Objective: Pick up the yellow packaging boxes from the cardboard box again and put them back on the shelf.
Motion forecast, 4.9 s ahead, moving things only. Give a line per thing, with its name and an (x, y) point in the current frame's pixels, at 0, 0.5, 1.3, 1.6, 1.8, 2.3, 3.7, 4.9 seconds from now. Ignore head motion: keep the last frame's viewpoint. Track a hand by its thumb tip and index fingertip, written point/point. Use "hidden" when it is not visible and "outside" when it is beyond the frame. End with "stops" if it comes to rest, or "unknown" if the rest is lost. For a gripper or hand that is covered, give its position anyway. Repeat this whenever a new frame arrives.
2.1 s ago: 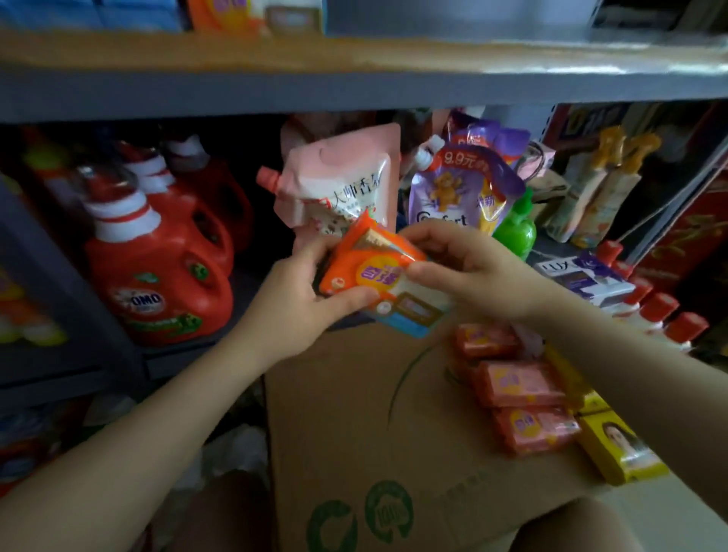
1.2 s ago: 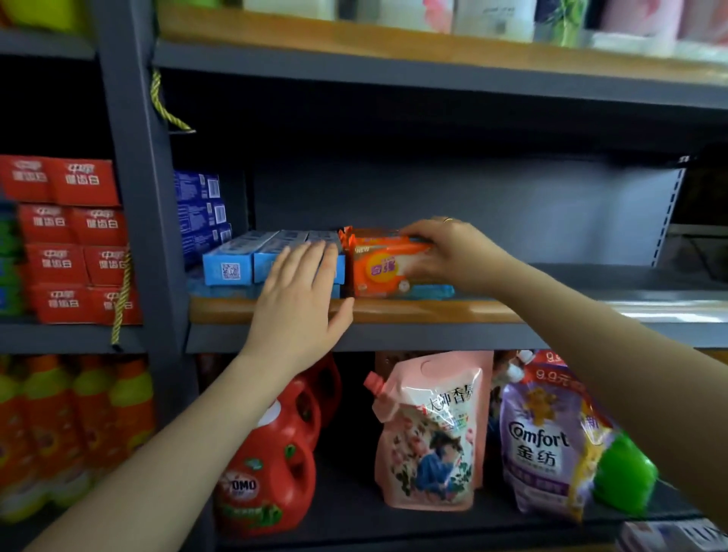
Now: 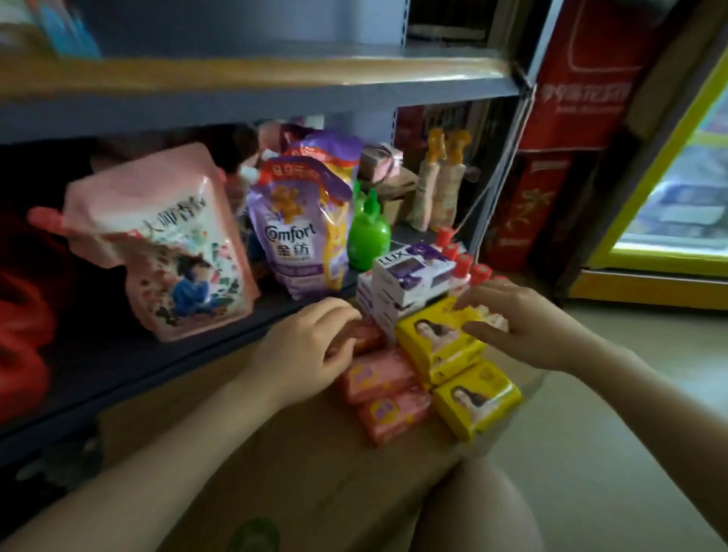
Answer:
yellow soap box: (441, 330) (439, 339) (446, 243) (430, 176) (367, 80) outside outside outside
yellow soap box: (452, 360) (452, 360) (453, 345) (440, 269) (328, 155) outside (124, 15) hidden
left hand: (354, 338)/(361, 320) (433, 350)/(412, 323) (462, 372)/(422, 319) (442, 292)/(412, 247) (322, 187)/(287, 132) outside (3, 0)/outside outside
right hand: (454, 323)/(452, 310) (452, 366)/(419, 305) (463, 261)/(431, 228) (448, 192)/(415, 158) (377, 106)/(356, 58) (137, 13)/(170, 8) (152, 38)/outside (122, 36)/(69, 8)

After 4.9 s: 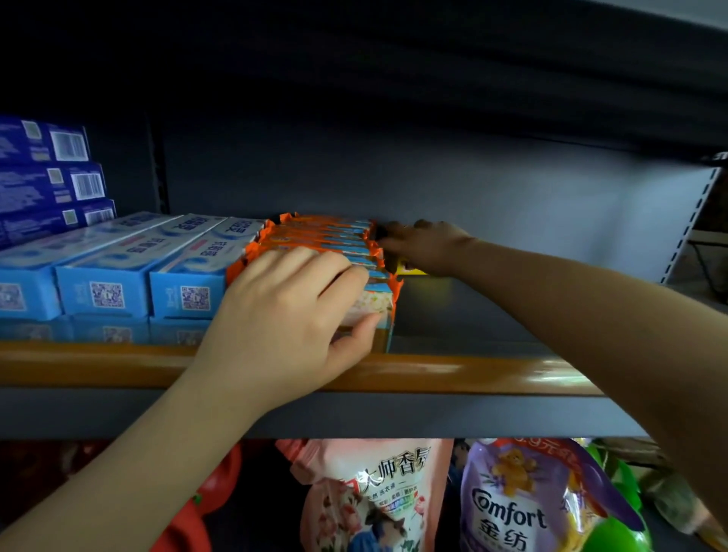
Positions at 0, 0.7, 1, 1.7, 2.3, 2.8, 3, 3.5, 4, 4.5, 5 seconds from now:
yellow soap box: hidden (392, 240) (416, 245) (416, 245) (416, 245) (416, 245) (416, 245) (416, 245) (416, 245) (416, 245) hidden
yellow soap box: outside outside outside outside outside outside outside outside (585, 252) (502, 245) (434, 250)
yellow soap box: outside outside outside outside outside outside outside outside (499, 264) (449, 282) (427, 287)
left hand: (366, 298)/(350, 274) (365, 298)/(352, 274) (362, 302)/(352, 278) outside outside outside outside outside (494, 282)/(472, 207) (446, 291)/(423, 251) (428, 246)/(415, 225)
right hand: (400, 261)/(371, 238) (420, 261)/(409, 230) (397, 283)/(389, 268) outside unknown

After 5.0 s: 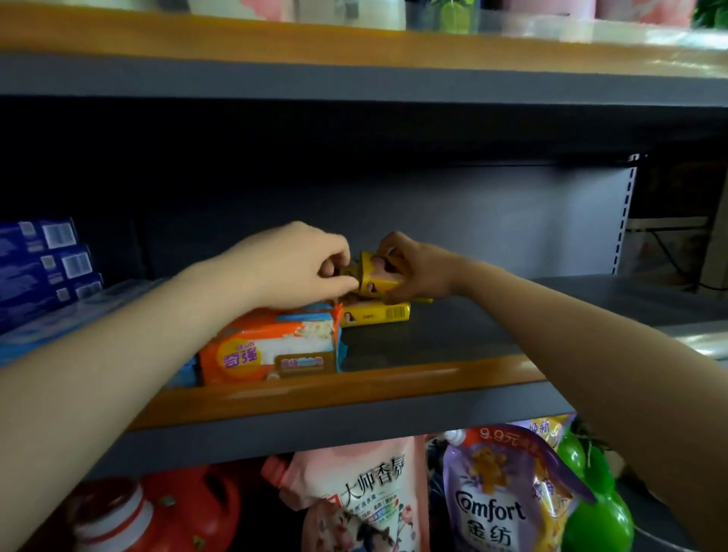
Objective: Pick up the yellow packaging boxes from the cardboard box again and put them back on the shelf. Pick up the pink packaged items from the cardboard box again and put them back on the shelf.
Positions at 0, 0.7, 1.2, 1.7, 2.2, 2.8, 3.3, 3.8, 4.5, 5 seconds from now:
yellow soap box: (387, 277) (357, 283) (383, 281) stops
pink soap packet: outside outside outside outside outside outside (366, 409) (391, 287) (368, 305) (373, 308)
pink soap packet: outside outside outside outside outside outside (523, 358) (489, 301) (448, 319) (435, 317)
left hand: (365, 277)/(356, 260) (359, 343)/(346, 286) (419, 408)/(415, 377) outside outside (400, 532)/(395, 480) (404, 424)/(386, 351) (403, 297)/(398, 275) (367, 309)/(390, 259) (372, 296)/(365, 284)
right hand: (382, 301)/(379, 252) (368, 300)/(347, 265) (461, 348)/(454, 335) outside outside outside/(573, 514) (524, 371)/(504, 320) (486, 309)/(472, 269) (442, 322)/(432, 294) (433, 321)/(420, 293)

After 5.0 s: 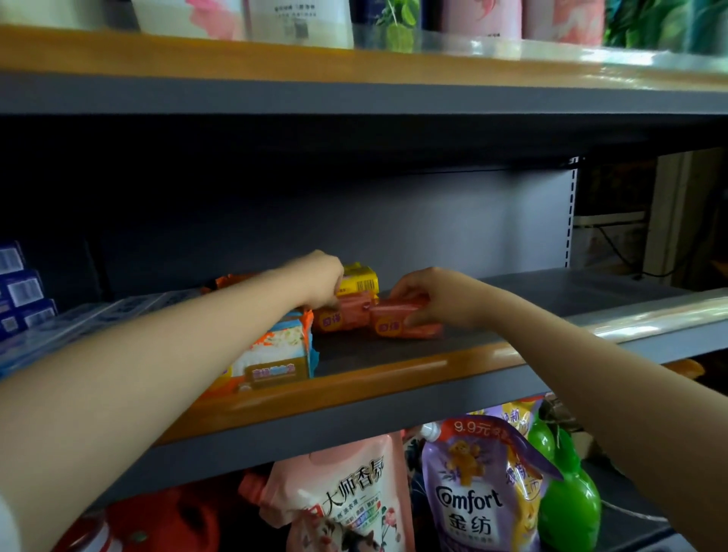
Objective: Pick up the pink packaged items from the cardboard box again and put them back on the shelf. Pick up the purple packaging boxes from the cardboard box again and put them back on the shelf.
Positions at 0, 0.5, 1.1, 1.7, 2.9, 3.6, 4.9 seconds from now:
pink soap packet: (344, 314) (350, 327) (350, 327) (350, 327) (350, 327) hidden hidden
pink soap packet: (404, 319) (362, 300) (344, 304) (344, 304) (344, 304) (344, 304) hidden
pink soap packet: outside outside outside outside (416, 283) (356, 341) hidden
pink soap packet: outside outside outside outside (512, 355) (402, 303) (354, 321)
left hand: (342, 303)/(334, 292) (357, 290)/(350, 286) outside outside (408, 288)/(392, 252) (344, 276)/(349, 272) outside
right hand: (402, 322)/(388, 297) (355, 308)/(360, 288) outside outside (499, 380)/(489, 325) (393, 315)/(397, 279) outside/(629, 530)

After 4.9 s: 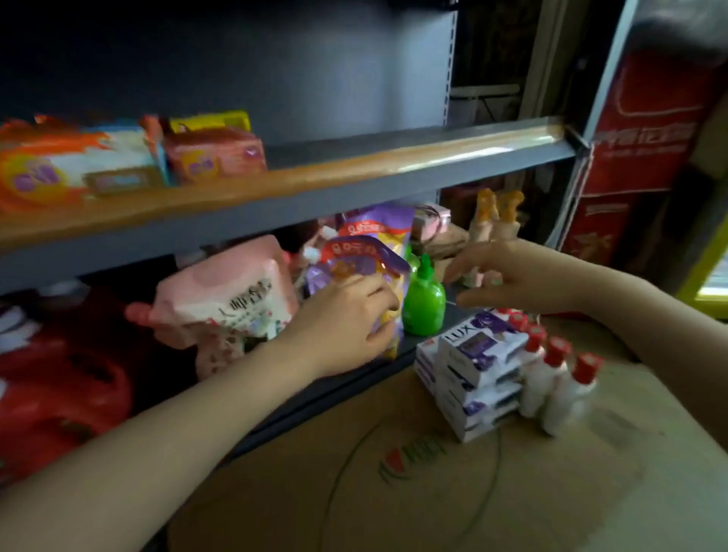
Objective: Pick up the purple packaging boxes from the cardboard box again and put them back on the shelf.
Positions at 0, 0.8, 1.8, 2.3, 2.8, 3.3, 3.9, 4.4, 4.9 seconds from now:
purple and white LUX box: (481, 345) (493, 281) (399, 76) (333, 126) (298, 154) (294, 146) (285, 144) (279, 141) (279, 141)
purple and white LUX box: (482, 385) (478, 353) (325, 134) (305, 132) (283, 130) (268, 128) stops
left hand: (391, 320)/(389, 316) (484, 375)/(443, 334) (326, 139)/(282, 123) (260, 124)/(262, 122) (274, 165)/(255, 157) (267, 161)/(260, 155) (267, 162)/(261, 156) (267, 161)/(260, 151) (382, 330)/(383, 325)
right hand: (452, 299)/(440, 278) (494, 303)/(464, 243) (390, 91)/(378, 32) (325, 131)/(294, 105) (302, 152)/(278, 128) (289, 146)/(261, 129) (283, 147)/(286, 126) (319, 67)/(308, 63) (452, 328)/(433, 317)

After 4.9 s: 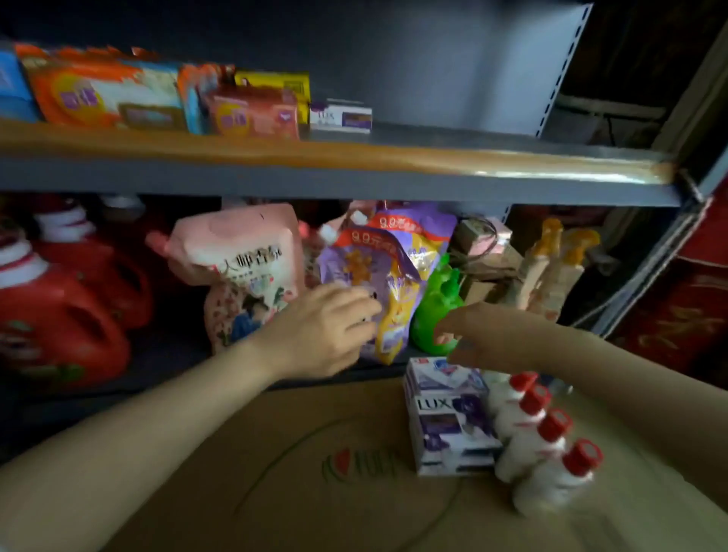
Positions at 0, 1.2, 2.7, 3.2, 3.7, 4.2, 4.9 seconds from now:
purple and white LUX box: (455, 423) (346, 412) (373, 108) (337, 113) stops
purple and white LUX box: (457, 461) (434, 440) (450, 77) (402, 72) (358, 110) (341, 126) (350, 127)
left hand: (358, 329)/(365, 324) (349, 444)/(320, 388) (389, 96)/(354, 96) (329, 81)/(323, 84) (277, 97)/(288, 102) (284, 96)/(299, 86) (355, 299)/(371, 290)
right hand: (441, 353)/(428, 335) (441, 450)/(424, 409) (429, 110)/(453, 43) (382, 90)/(386, 38) (345, 117)/(329, 89) (330, 112)/(324, 104) (431, 350)/(424, 326)

